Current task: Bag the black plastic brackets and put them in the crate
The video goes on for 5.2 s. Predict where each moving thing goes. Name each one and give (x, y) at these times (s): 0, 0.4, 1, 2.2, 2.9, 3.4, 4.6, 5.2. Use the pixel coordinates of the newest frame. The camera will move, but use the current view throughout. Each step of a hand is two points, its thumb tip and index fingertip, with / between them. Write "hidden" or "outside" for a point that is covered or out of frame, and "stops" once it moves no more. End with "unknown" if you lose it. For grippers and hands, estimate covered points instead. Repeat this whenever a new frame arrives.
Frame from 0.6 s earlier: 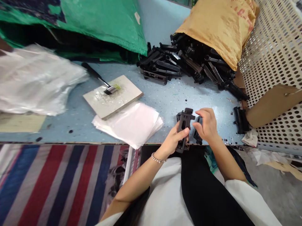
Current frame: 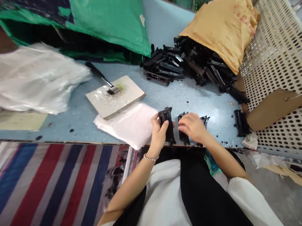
black plastic bracket: (167, 126) (190, 131) stops
black plastic bracket: hidden (213, 81) (180, 135) (171, 124) (174, 128) (178, 132) stops
black plastic bracket: hidden hidden hidden (207, 81) (186, 111) (179, 134) (165, 159) (153, 108)
left hand: (169, 120)/(162, 114) (176, 123)/(172, 113) (172, 119)/(190, 131) (167, 117)/(165, 112) (191, 130)/(176, 106) (179, 128)/(185, 130) (169, 142)/(174, 163) (138, 127)/(138, 127)
right hand: (178, 124)/(179, 123) (214, 87)/(212, 87) (196, 123)/(189, 117) (205, 82)/(206, 82) (190, 115)/(191, 112) (187, 119)/(189, 116) (181, 153)/(173, 147) (156, 118)/(151, 121)

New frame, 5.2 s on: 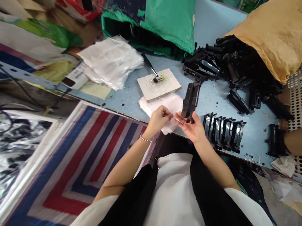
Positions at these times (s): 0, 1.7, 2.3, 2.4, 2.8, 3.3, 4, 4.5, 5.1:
black plastic bracket: (208, 127) (208, 127) (208, 127) (208, 127) (208, 127) (208, 127) (208, 127) (218, 99) (195, 117)
clear plastic bag: hidden (181, 120) (182, 125) (182, 125) (185, 122) (196, 115) (197, 102) (168, 83) (189, 122)
left hand: (170, 115)/(170, 116) (156, 147)/(152, 151) (171, 138)/(173, 141) (175, 140)/(175, 142) (174, 126)/(174, 126) (190, 115)/(180, 117) (182, 103)/(190, 95) (160, 95)/(164, 82) (192, 131)/(198, 109)
right hand: (193, 111)/(185, 113) (181, 126)/(180, 127) (179, 137)/(176, 133) (178, 137)/(175, 135) (180, 131)/(173, 129) (202, 106)/(202, 109) (206, 109)/(213, 105) (221, 108)/(232, 84) (195, 127)/(204, 120)

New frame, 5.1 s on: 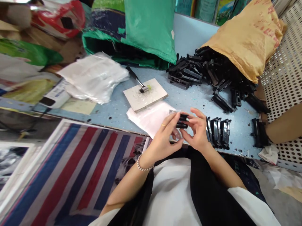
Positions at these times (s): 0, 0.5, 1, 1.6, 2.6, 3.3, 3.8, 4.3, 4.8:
black plastic bracket: (216, 132) (216, 132) (216, 132) (216, 132) (216, 132) (216, 132) (216, 132) (239, 121) (212, 130)
black plastic bracket: (209, 130) (207, 130) (197, 122) (201, 118) (138, 152) hidden hidden hidden hidden
black plastic bracket: (180, 121) (125, 173) hidden hidden hidden hidden hidden hidden hidden
clear plastic bag: (175, 126) (121, 185) hidden hidden hidden hidden hidden hidden hidden
clear plastic bag: hidden hidden hidden (165, 123) (147, 139) hidden hidden hidden hidden
clear plastic bag: hidden hidden hidden hidden (169, 121) (173, 126) (192, 130) (195, 130) (199, 127)
left hand: (180, 134)/(181, 112) (122, 172)/(126, 167) unknown
right hand: (181, 129)/(188, 122) (199, 123)/(201, 118) (200, 135)/(196, 136) (201, 128)/(204, 118) (174, 137)/(170, 130) (183, 124)/(184, 123) (205, 123)/(208, 121) (233, 129)/(243, 122) (210, 137)/(216, 133)

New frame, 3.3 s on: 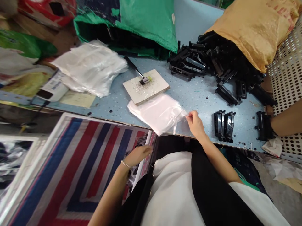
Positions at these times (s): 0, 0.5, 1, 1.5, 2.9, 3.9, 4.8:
black plastic bracket: (229, 126) (229, 126) (229, 126) (229, 126) (212, 120) (167, 119) hidden
black plastic bracket: (219, 125) (219, 125) (248, 114) (216, 124) hidden hidden hidden
clear plastic bag: (176, 119) (195, 123) (198, 123) (202, 121) hidden hidden hidden
right hand: (186, 117)/(186, 116) (209, 117)/(211, 115) (241, 121)/(251, 115) (215, 130)/(222, 126) (212, 125)/(208, 122) (174, 131)/(170, 129) (208, 114)/(208, 109)

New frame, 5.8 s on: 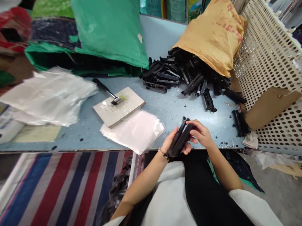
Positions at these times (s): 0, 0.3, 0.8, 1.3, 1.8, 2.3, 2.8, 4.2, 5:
black plastic bracket: (180, 139) (180, 140) (179, 134) (184, 130) (197, 131) stops
black plastic bracket: (209, 100) (209, 100) (209, 100) (209, 100) (210, 114) (181, 135) (178, 129) (189, 129) (189, 129)
black plastic bracket: hidden (201, 93) (201, 93) (201, 93) (201, 93) (201, 93) (210, 99) (168, 129) (177, 131)
black plastic bracket: (193, 85) (193, 85) (193, 85) (193, 85) (193, 85) (193, 85) (193, 85) (193, 85) (179, 139)
left hand: (177, 126)/(193, 134) (185, 134)/(186, 133) (182, 124)/(184, 126) (185, 123)/(181, 119) (191, 121)/(194, 113) (183, 123)/(186, 124) (180, 125)/(179, 122) (170, 125)/(167, 120) (180, 129)/(181, 122)
right hand: (191, 129)/(186, 121) (187, 129)/(184, 123) (187, 132)/(186, 132) (191, 123)/(191, 129) (216, 115)/(205, 119) (191, 119)/(190, 124) (201, 110)/(201, 111) (184, 112)/(180, 112) (178, 123)/(185, 122)

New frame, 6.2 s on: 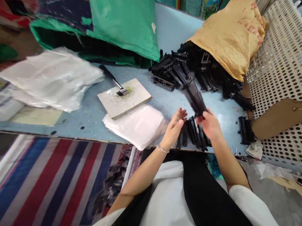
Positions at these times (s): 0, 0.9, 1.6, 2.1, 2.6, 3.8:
black plastic bracket: (194, 97) (174, 135) (145, 182) (171, 114) (157, 140) hidden
left hand: (179, 121)/(183, 110) (172, 125)/(179, 126) (158, 163)/(159, 191) (148, 132)/(149, 136) (134, 134)/(143, 125) unknown
right hand: (202, 111)/(197, 110) (173, 153)/(178, 151) (167, 172)/(157, 164) (173, 131)/(170, 131) (166, 147)/(160, 156) (181, 142)/(185, 130)

